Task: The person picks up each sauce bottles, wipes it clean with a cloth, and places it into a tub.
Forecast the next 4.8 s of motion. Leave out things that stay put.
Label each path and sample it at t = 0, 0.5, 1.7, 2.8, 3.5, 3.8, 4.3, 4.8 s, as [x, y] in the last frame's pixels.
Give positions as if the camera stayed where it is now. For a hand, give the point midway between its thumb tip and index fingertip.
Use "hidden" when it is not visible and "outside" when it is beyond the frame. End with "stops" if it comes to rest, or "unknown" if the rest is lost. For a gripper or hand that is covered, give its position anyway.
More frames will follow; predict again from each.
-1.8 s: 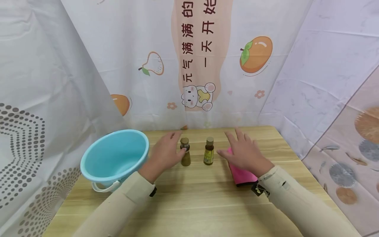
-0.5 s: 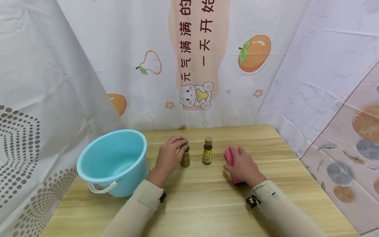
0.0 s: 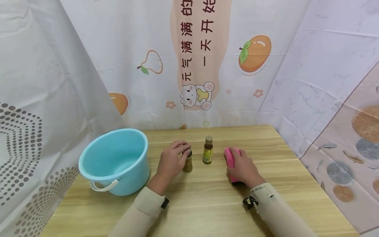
small brown sauce bottle: [188, 163] [190, 169] [195, 177] [194, 174] stops
pink cloth: [233, 163] [230, 167] [211, 182] [209, 180] [209, 175] stops
left hand: [189, 149] [191, 155] [198, 164] [197, 164] stops
right hand: [229, 158] [227, 162] [205, 175] [204, 173] [205, 168] [204, 167] [203, 167] [202, 175]

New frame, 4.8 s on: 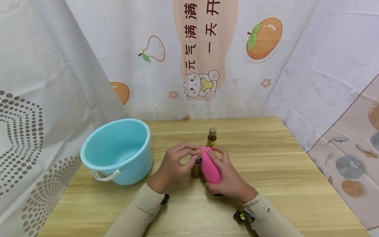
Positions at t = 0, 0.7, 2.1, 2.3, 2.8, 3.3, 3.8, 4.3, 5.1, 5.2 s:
pink cloth: [210, 169] [213, 158] [210, 161] [210, 163] [209, 164] [210, 165] [211, 162] stops
right hand: [205, 168] [211, 162] [204, 165] [202, 166] [202, 166] [201, 166] [203, 164] stops

